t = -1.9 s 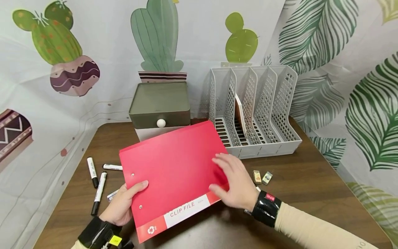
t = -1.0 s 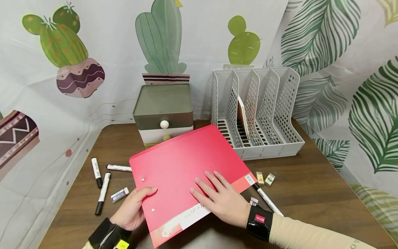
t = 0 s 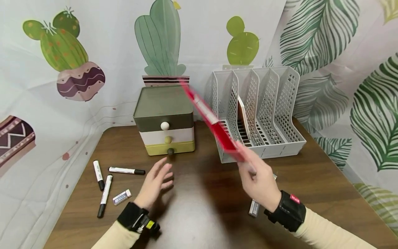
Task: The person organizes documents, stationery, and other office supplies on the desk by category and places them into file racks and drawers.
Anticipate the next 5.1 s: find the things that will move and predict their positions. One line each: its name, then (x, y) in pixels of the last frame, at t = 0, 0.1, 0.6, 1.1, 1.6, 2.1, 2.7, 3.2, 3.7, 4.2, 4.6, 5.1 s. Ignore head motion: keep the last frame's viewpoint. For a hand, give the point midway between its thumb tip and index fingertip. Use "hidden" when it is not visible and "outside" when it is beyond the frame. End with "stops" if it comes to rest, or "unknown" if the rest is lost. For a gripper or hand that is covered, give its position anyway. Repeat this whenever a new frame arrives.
red clip file folder: (218, 128) (235, 119) (248, 97) (239, 85) (232, 83) (229, 83) (231, 86) (228, 93) (227, 103) (229, 103) (229, 103) (229, 108)
left hand: (166, 161) (173, 156) (202, 144) (217, 142) (220, 143) (220, 143) (219, 143) (219, 143) (219, 143) (220, 143) (214, 144) (164, 137)
right hand: (237, 155) (240, 151) (245, 130) (237, 117) (233, 110) (231, 109) (231, 113) (229, 117) (228, 125) (230, 125) (231, 122) (241, 109)

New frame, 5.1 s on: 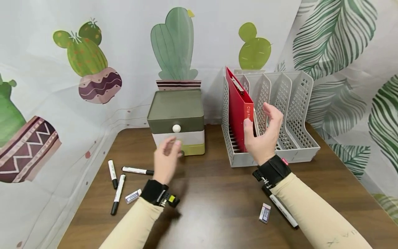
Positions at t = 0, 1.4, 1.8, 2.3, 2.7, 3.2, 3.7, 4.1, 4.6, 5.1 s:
dark green drawer with white knob: (177, 125) (177, 125) (177, 126) (177, 128) (176, 134) (176, 141) stops
left hand: (175, 139) (148, 110) stops
right hand: (251, 113) (182, 128) (171, 131) (171, 133) (171, 145) (171, 157) (173, 160) (204, 173) (243, 197) (249, 216)

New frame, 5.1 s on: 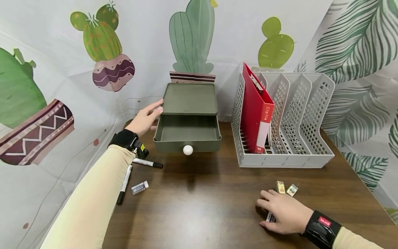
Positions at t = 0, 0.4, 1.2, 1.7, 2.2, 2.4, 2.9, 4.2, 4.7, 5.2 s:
white eraser in blue sleeve: (271, 217) (267, 216) (229, 161) (205, 126) (200, 131) (200, 133) (201, 139) stops
right hand: (255, 217) (256, 215) (224, 151) (195, 129) (189, 134) (190, 131) (215, 142) (276, 179) (275, 180) (257, 161)

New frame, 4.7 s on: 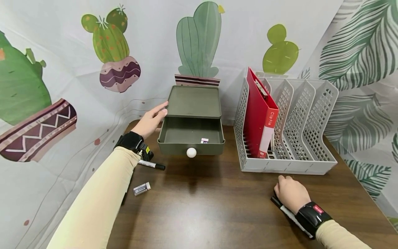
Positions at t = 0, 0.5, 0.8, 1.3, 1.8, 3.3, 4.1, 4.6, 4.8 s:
right hand: (277, 184) (260, 165) (237, 144) (207, 126) (197, 129) (265, 172) (285, 186) stops

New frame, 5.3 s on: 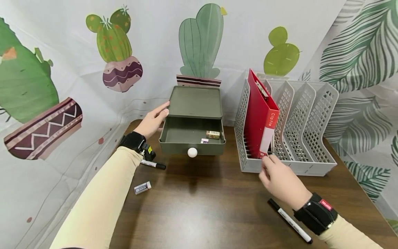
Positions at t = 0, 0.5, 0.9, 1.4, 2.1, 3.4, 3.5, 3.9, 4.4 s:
pale green eraser: hidden (222, 129) hidden hidden (203, 136) stops
right hand: (261, 170) (215, 129) (203, 127) (200, 128) (218, 105) (216, 107) stops

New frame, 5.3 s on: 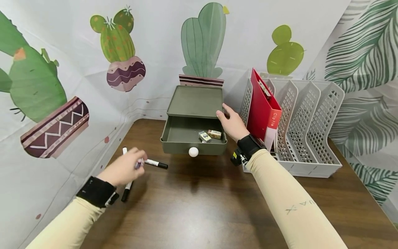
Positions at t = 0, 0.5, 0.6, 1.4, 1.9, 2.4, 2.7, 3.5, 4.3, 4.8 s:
dark green drawer with white knob: (193, 139) (193, 139) (193, 139) (193, 139) (194, 140) (194, 134) (195, 124) stops
white eraser in blue sleeve: (139, 165) (162, 123) (169, 123) (178, 129) (183, 133) (183, 133) hidden hidden hidden hidden
left hand: (141, 165) (164, 123) (171, 123) (184, 126) (177, 126) (177, 124) (177, 118) (175, 118) stops

